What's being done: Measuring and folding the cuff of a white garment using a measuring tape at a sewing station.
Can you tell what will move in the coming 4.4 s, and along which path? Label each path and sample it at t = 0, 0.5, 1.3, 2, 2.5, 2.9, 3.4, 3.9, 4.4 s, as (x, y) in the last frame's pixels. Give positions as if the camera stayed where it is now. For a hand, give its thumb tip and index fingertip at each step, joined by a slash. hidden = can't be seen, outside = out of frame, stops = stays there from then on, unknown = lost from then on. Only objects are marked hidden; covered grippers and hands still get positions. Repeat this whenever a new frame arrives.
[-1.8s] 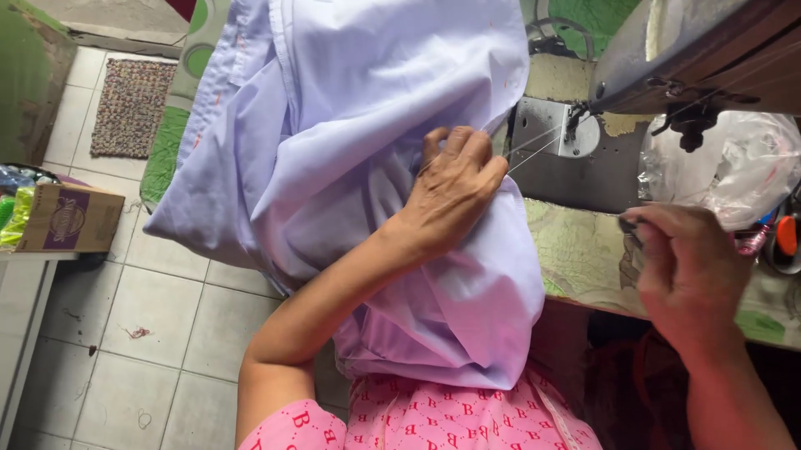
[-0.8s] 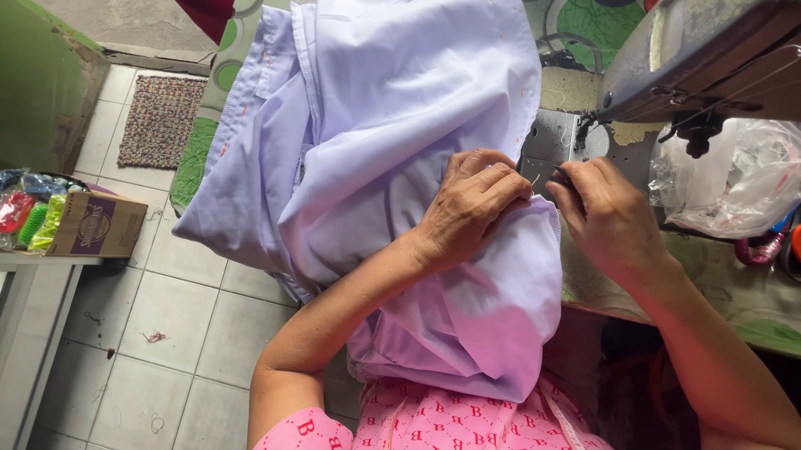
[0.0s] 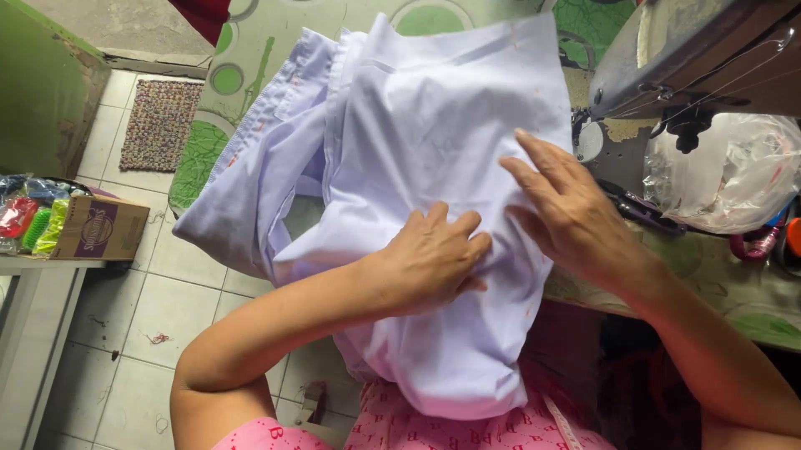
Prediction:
white-lavender garment: (400, 206) (400, 233) (416, 235) (413, 253) (405, 261) (394, 262) (385, 260) (393, 257) (386, 252)
left hand: (483, 287)/(472, 248) (492, 150)/(504, 142) (514, 156)/(546, 146) (442, 206)/(416, 191) (429, 182)/(414, 184) (452, 239)/(424, 217) (493, 208)/(494, 212) (493, 194)/(492, 194) (523, 200)/(502, 192)
right hand: (507, 210)/(506, 158) (484, 333)/(461, 313) (556, 169)/(534, 159) (582, 190)/(570, 189) (598, 174)/(605, 171) (591, 191)/(579, 190) (560, 210)/(568, 207) (558, 193)/(566, 192) (556, 200)/(554, 219)

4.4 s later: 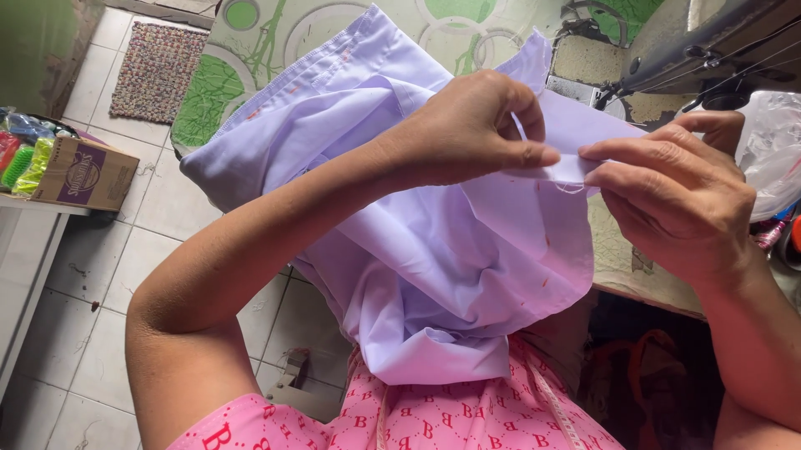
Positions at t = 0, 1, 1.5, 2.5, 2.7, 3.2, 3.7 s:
white-lavender garment: (407, 206) (407, 204) (405, 197) (413, 214) (412, 214) (408, 203) (410, 188)
left hand: (559, 162)/(535, 153) (487, 168)/(526, 159) (513, 185)/(522, 189) (535, 113)/(518, 132) (532, 102)/(542, 95) (538, 161)/(539, 144) (631, 360)/(661, 251)
right hand: (595, 163)/(588, 183) (599, 171)/(597, 178) (559, 192)/(570, 184) (605, 117)/(596, 113) (617, 119)/(627, 94) (580, 170)/(599, 140) (667, 171)/(699, 129)

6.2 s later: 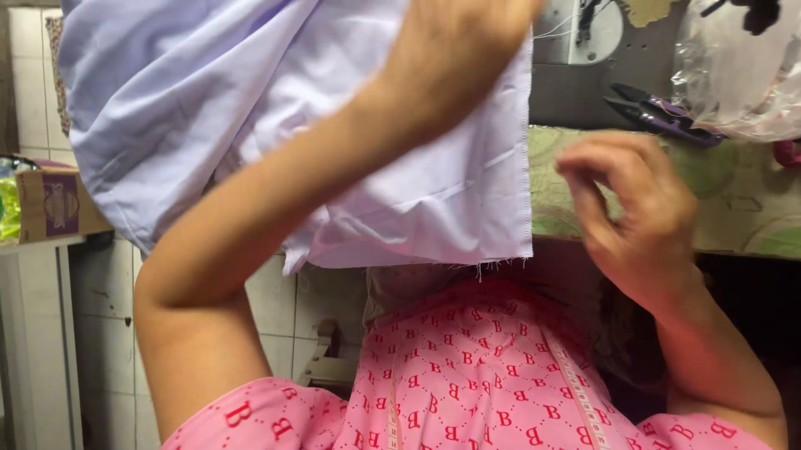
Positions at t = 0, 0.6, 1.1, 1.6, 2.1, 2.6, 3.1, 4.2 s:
white-lavender garment: (313, 119) (311, 113) (323, 110) (331, 118) (335, 131) (336, 127) (328, 134) (280, 163)
left hand: (496, 18)/(503, 24) (465, 159)/(488, 113) (462, 192)/(475, 187) (460, 209)/(470, 199) (276, 183)/(274, 176) (287, 170)/(298, 159) (292, 173)/(279, 182) (267, 182)/(252, 176)
right hand: (572, 164)/(565, 163) (488, 167)/(486, 86) (512, 167)/(498, 112) (547, 190)/(499, 177) (490, 133)/(463, 100) (481, 153)/(474, 70) (480, 148)/(478, 63) (477, 162)/(465, 77)

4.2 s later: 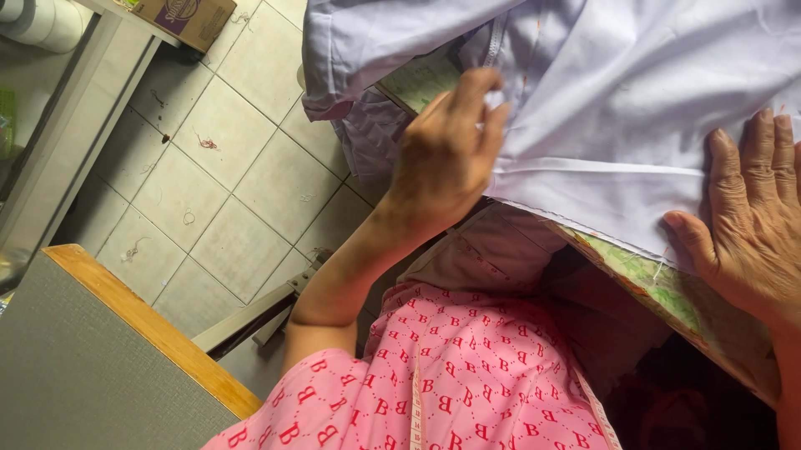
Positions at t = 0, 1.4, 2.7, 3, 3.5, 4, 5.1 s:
white-lavender garment: (569, 100) (604, 135) stops
pink measuring tape: (416, 406) (416, 406) (608, 344) (575, 286) (575, 289) (567, 245) (589, 263)
left hand: (504, 107)/(500, 94) (513, 158)/(565, 143) (651, 335)/(608, 344) (538, 246)/(524, 244) (560, 286)/(546, 284) (577, 155)/(570, 139) (615, 192)/(620, 199)
right hand: (673, 214)/(719, 134) (682, 238)/(723, 157) (616, 391)/(616, 364) (641, 355)/(638, 344) (580, 358)/(605, 298) (576, 339)/(570, 331) (575, 296)/(585, 280)

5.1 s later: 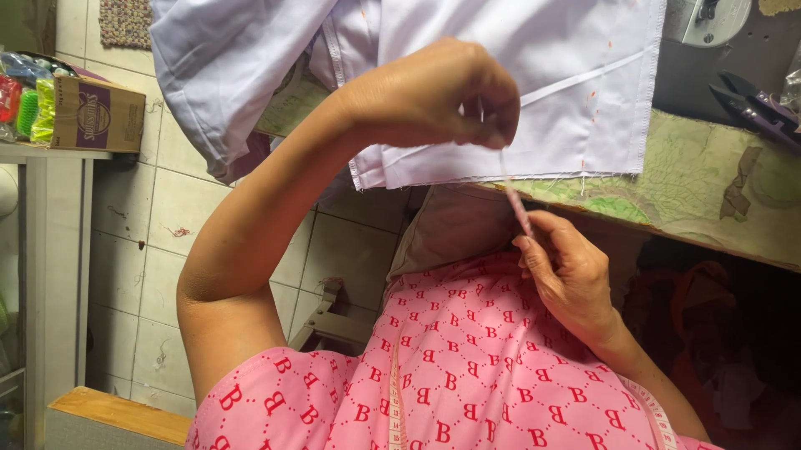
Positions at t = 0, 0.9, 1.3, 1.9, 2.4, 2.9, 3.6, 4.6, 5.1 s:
pink measuring tape: (517, 206) (342, 420) (374, 406) outside outside (212, 301) (460, 309) (526, 218) (516, 183)
left hand: (493, 139)/(499, 144) (373, 400)/(422, 390) (336, 364)/(364, 377) outside outside (51, 169)/(51, 171) (487, 233)/(475, 227) (494, 108)/(508, 125) (491, 107)/(519, 118)
right hand: (523, 239)/(526, 221) outside outside unknown

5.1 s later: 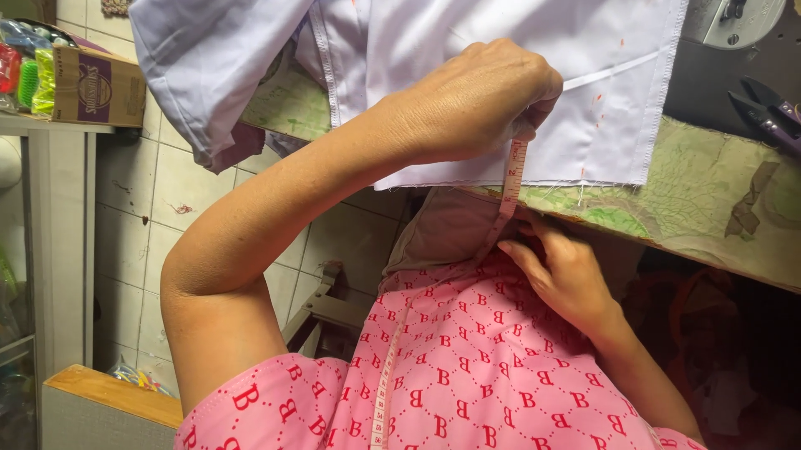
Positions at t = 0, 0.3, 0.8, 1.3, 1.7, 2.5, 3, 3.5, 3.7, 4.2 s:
pink measuring tape: (511, 194) (510, 202) (512, 201) (518, 188) (538, 167) (538, 159) (531, 138) (527, 130) (529, 136) (520, 176)
left hand: (486, 117)/(514, 130) (505, 135)/(516, 132) (516, 140)/(522, 114) (529, 130)/(515, 151) (535, 154)/(543, 130) (534, 159)/(541, 134) (515, 148)/(528, 136) (511, 146)/(523, 135) (512, 145)/(522, 140) (509, 125)/(519, 121)
right hand: (507, 249)/(514, 214) (498, 240)/(488, 235) (499, 238)/(487, 236) (526, 248)/(518, 222) outside unknown

